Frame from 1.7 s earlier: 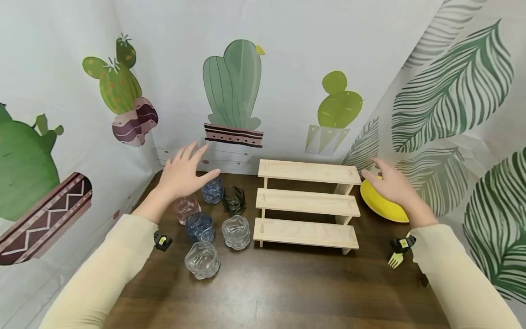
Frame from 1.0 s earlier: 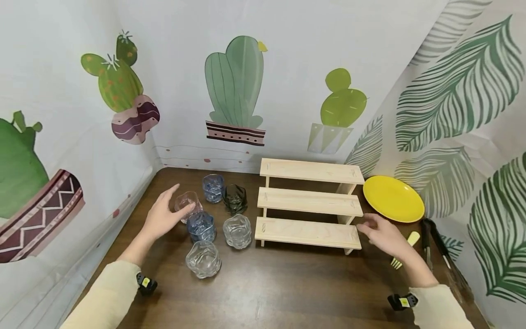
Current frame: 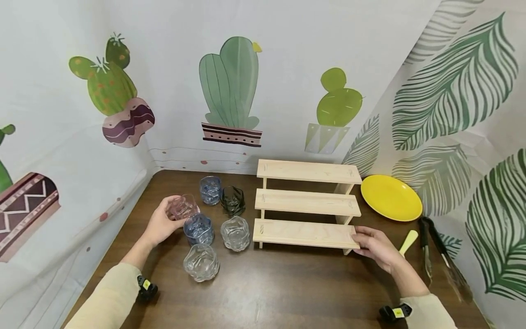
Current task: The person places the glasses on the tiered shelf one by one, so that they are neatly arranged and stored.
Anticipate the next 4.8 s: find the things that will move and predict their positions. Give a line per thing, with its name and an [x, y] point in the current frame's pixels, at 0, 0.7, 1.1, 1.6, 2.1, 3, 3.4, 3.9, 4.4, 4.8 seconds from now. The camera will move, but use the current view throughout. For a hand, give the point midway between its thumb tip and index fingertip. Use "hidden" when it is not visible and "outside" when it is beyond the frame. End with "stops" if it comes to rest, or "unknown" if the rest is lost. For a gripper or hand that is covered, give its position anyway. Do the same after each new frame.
pink glass: [183, 208] [176, 205] [173, 190] [205, 173] [252, 158] [327, 158] [339, 160] stops
left hand: [184, 209] [177, 202] [173, 186] [207, 166] [257, 154] [332, 154] [345, 156] [343, 154] [325, 145] [280, 150]

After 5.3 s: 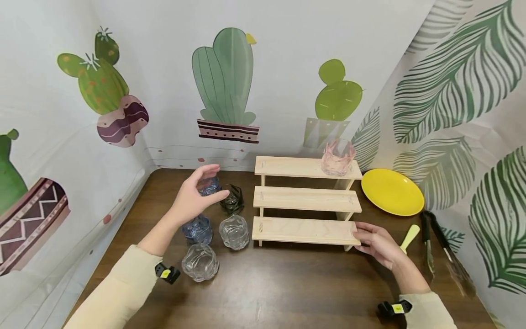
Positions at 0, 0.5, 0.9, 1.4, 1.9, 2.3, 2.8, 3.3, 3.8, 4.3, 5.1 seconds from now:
blue glass: [198, 230] [198, 230] [197, 227] [196, 227] [196, 228] [193, 225] [192, 215] [205, 193] [232, 168] [266, 153] [286, 154]
left hand: [223, 180] [203, 213] [202, 223] [199, 226] [198, 226] [196, 223] [195, 211] [209, 189] [239, 162] [272, 146] [292, 146]

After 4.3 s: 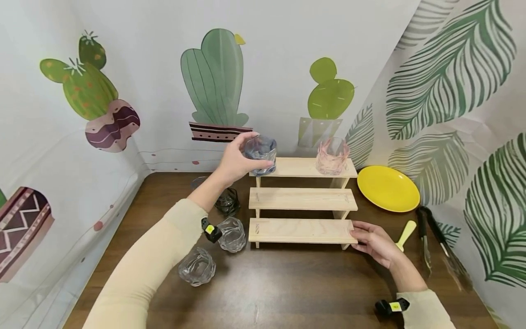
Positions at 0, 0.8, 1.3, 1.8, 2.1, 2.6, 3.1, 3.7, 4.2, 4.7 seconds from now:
blue glass: [260, 154] [280, 154] stops
left hand: [266, 147] [286, 146] [286, 146] [273, 141] [255, 149] [215, 192] [199, 250] [199, 266] [194, 267] [195, 268]

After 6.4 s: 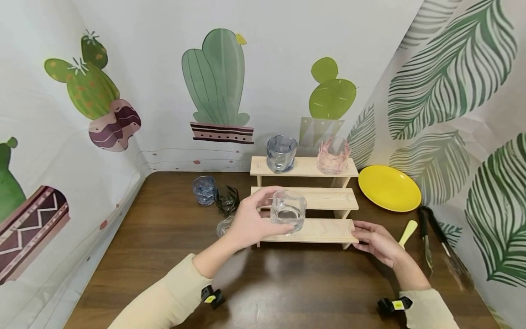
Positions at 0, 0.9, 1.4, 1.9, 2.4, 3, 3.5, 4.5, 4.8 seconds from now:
clear glass: [288, 211] [328, 191] stops
left hand: [289, 209] [331, 187] [334, 187] [330, 189] [292, 202] [237, 226] [234, 232] stops

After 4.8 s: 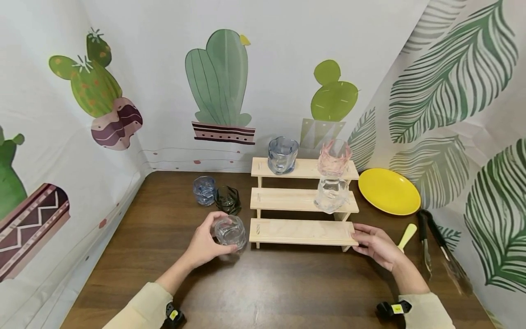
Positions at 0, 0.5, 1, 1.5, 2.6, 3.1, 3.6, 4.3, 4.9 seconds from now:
clear glass: [229, 232] [233, 220] [258, 204] [277, 193] stops
left hand: [233, 233] [236, 221] [261, 203] [281, 192] [269, 190] [218, 184] [201, 190] stops

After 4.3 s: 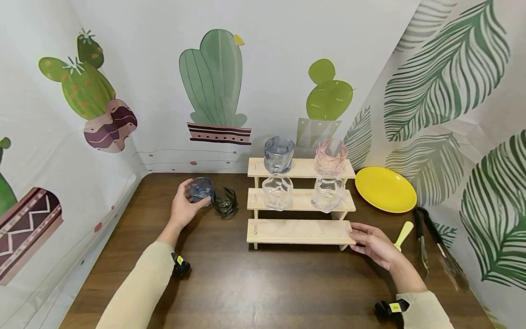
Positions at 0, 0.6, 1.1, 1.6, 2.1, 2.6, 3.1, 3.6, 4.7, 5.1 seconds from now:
blue glass: [200, 191] [198, 192] [192, 191] [211, 210] [258, 231] [303, 234] [325, 229] stops
left hand: [201, 189] [198, 190] [192, 189] [211, 209] [261, 232] [306, 235] [328, 230] [331, 229] [278, 234] [239, 217]

